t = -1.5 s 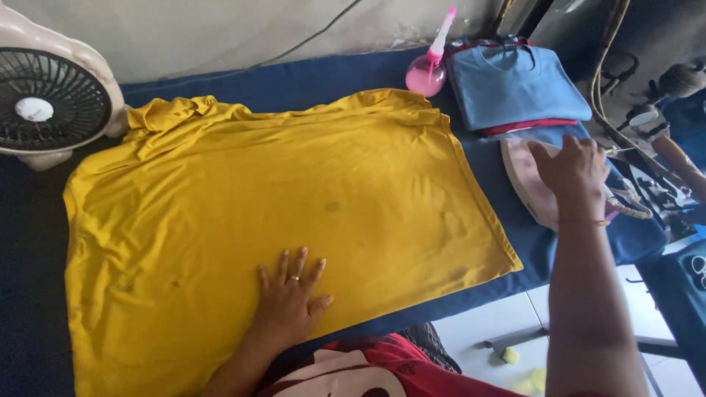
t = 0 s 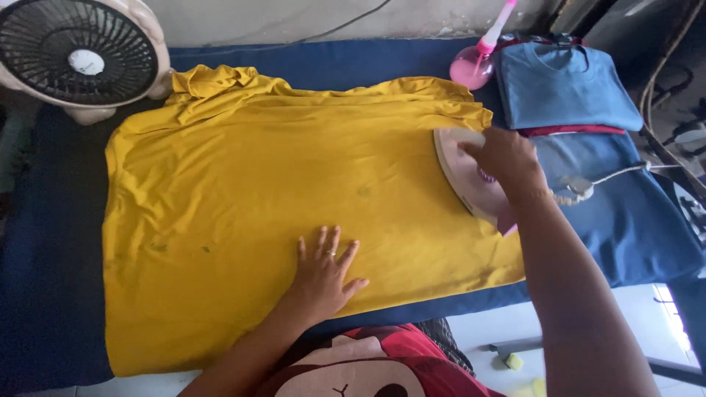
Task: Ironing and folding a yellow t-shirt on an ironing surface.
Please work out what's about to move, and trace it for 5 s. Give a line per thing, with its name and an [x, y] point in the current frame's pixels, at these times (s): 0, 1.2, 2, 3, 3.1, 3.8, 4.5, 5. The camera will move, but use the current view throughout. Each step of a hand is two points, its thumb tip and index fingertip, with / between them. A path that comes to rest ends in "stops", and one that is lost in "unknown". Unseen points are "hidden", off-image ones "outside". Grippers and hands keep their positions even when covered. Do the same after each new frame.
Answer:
white and purple clothes iron: [477, 176] [503, 217] [437, 180] [430, 233] [427, 233] [360, 211] [408, 265] [492, 256]
left hand: [366, 279]/[354, 243] [438, 314]/[444, 281] [437, 323]/[447, 286] [435, 329]/[448, 291] [435, 327]/[449, 291] [425, 327]/[433, 296] [348, 317]/[339, 319] [348, 311]/[333, 312]
right hand: [457, 146]/[481, 140] [481, 190]/[502, 187] [412, 156]/[433, 147] [413, 228]/[415, 210] [409, 227]/[413, 207] [331, 211]/[340, 189] [383, 278]/[389, 248] [466, 253]/[482, 233]

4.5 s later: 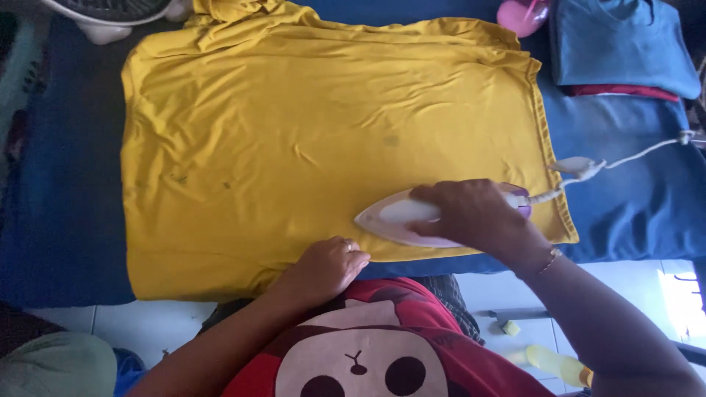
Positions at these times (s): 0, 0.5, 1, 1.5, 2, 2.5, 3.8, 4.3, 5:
white and purple clothes iron: [432, 217] [522, 214] [398, 172] [419, 170] [438, 179] [437, 127] [236, 141] [268, 205] [367, 238]
left hand: [364, 266]/[355, 267] [366, 259]/[350, 259] [308, 228]/[297, 196] [309, 179]/[307, 179] [383, 96]/[397, 82] [281, 187]/[270, 159] [134, 168]/[130, 169] [180, 201]/[179, 183] [178, 203]/[175, 187]
right hand: [408, 227]/[415, 198] [496, 209]/[514, 191] [363, 172]/[378, 145] [392, 167]/[402, 144] [414, 183]/[427, 155] [412, 115]/[427, 95] [186, 142]/[209, 116] [239, 216]/[243, 186] [337, 252]/[342, 220]

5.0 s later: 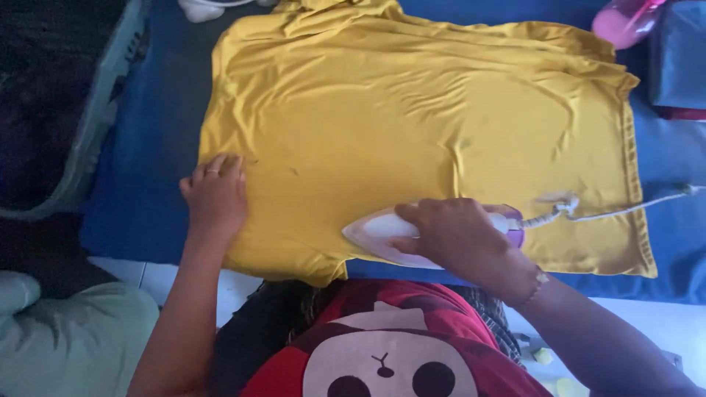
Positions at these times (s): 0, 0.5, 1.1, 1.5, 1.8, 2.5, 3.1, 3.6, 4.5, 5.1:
white and purple clothes iron: [425, 235] [550, 202] [573, 193] [635, 180] [575, 178] [491, 91] [589, 179] [625, 191] outside outside
left hand: [241, 178]/[240, 162] [387, 261]/[381, 262] [390, 215]/[379, 227] [378, 175]/[368, 144] [390, 155]/[384, 129] [381, 148]/[374, 122] [379, 150]/[372, 122] [390, 149]/[380, 123] [410, 267]/[423, 239] [389, 247]/[401, 236]
right hand: [393, 245]/[400, 214] [530, 180]/[547, 171] [558, 164]/[585, 168] [627, 141]/[648, 165] [563, 148]/[589, 151] [463, 65]/[492, 53] [567, 160]/[591, 149] [630, 159]/[645, 154] [596, 205]/[619, 174] [574, 268]/[554, 258]

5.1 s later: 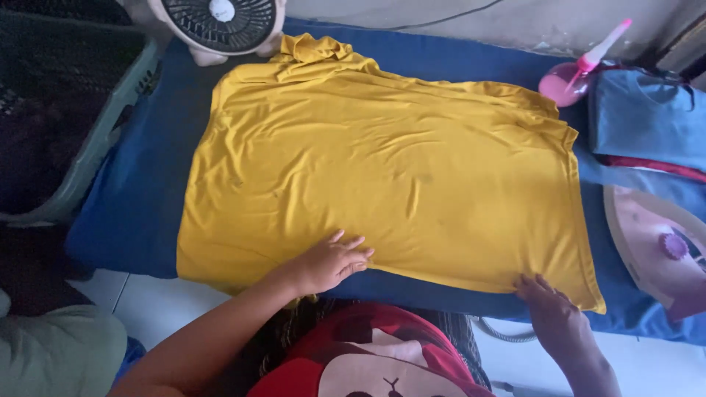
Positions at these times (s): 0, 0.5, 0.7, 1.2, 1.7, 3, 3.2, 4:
yellow t-shirt: [386, 176] [382, 192] [382, 197] [382, 196] [382, 199] [395, 169] [398, 170] [395, 165]
left hand: [361, 269]/[373, 260] [330, 232]/[334, 234] [297, 179]/[286, 153] [279, 185]/[273, 165] [313, 115]/[303, 99] [322, 230]/[312, 203] [323, 253]/[315, 219] [343, 254]/[339, 252]
right hand: [538, 301]/[519, 290] [523, 279]/[501, 265] [491, 209]/[513, 188] [513, 216]/[540, 204] [488, 132]/[513, 121] [467, 241]/[486, 217] [474, 250]/[485, 222] [426, 265]/[429, 263]

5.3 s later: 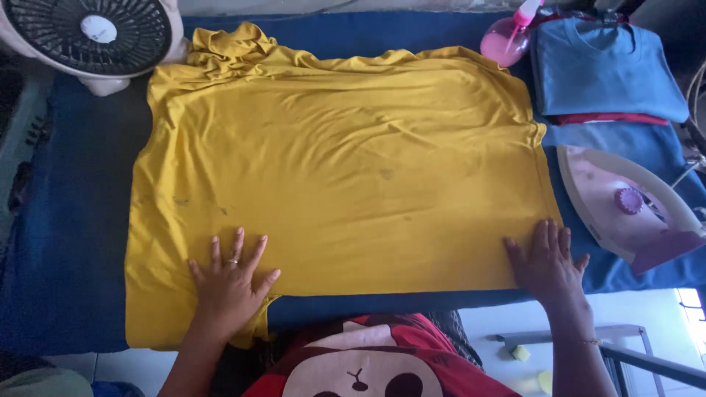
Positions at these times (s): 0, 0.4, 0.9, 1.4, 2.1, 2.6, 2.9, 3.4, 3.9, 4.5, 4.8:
white and purple clothes iron: [623, 205] [623, 205] [623, 205] [613, 204] [506, 241] [480, 208] [407, 195] [370, 197] [271, 179] [200, 184] [196, 215]
left hand: [277, 273]/[264, 237] [237, 159]/[220, 140] [295, 204]/[283, 175] [390, 310]/[396, 268] [387, 311]/[396, 272] [392, 320]/[409, 288] [389, 319]/[408, 288] [354, 271]/[365, 249] [217, 259]/[199, 233] [172, 236]/[150, 217] [167, 237]/[146, 217]
right hand: [508, 235]/[543, 219] [492, 147]/[520, 138] [462, 194]/[489, 172] [608, 171]/[647, 191] [493, 220]/[526, 226] [474, 189]/[500, 185] [392, 177]/[423, 176] [357, 185]/[379, 166] [252, 165]/[288, 146] [182, 168]/[214, 148] [191, 202]/[228, 180]

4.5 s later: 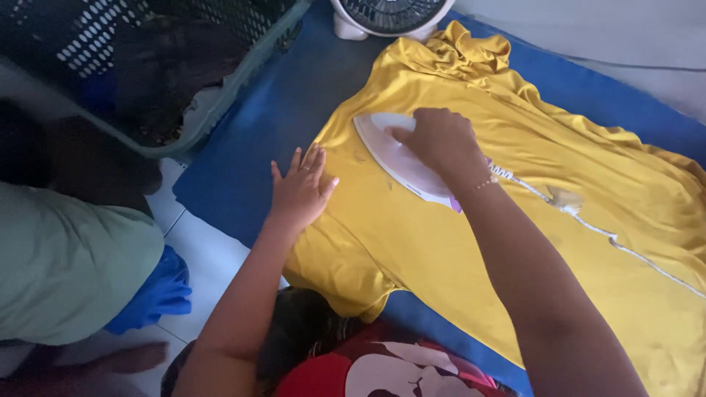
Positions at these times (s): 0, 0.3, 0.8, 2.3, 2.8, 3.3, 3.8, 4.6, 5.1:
yellow t-shirt: [502, 210] [502, 210] [502, 210] [502, 210] [502, 210] [512, 216] [515, 208] [534, 184] [535, 178]
white and purple clothes iron: [413, 158] [412, 186] [408, 206] outside outside stops
left hand: [334, 180]/[322, 153] [332, 179]/[321, 151] [316, 181]/[319, 152] [366, 236]/[372, 203] [336, 296]/[351, 257] [334, 244]/[359, 234] [381, 229]/[379, 204] [439, 117]/[421, 118] [474, 239]/[480, 206]
right hand: [390, 132]/[417, 128] [391, 167]/[419, 163] [385, 188]/[409, 178] outside outside outside [636, 396]/[643, 384] outside/[695, 300] [604, 296]/[636, 282]

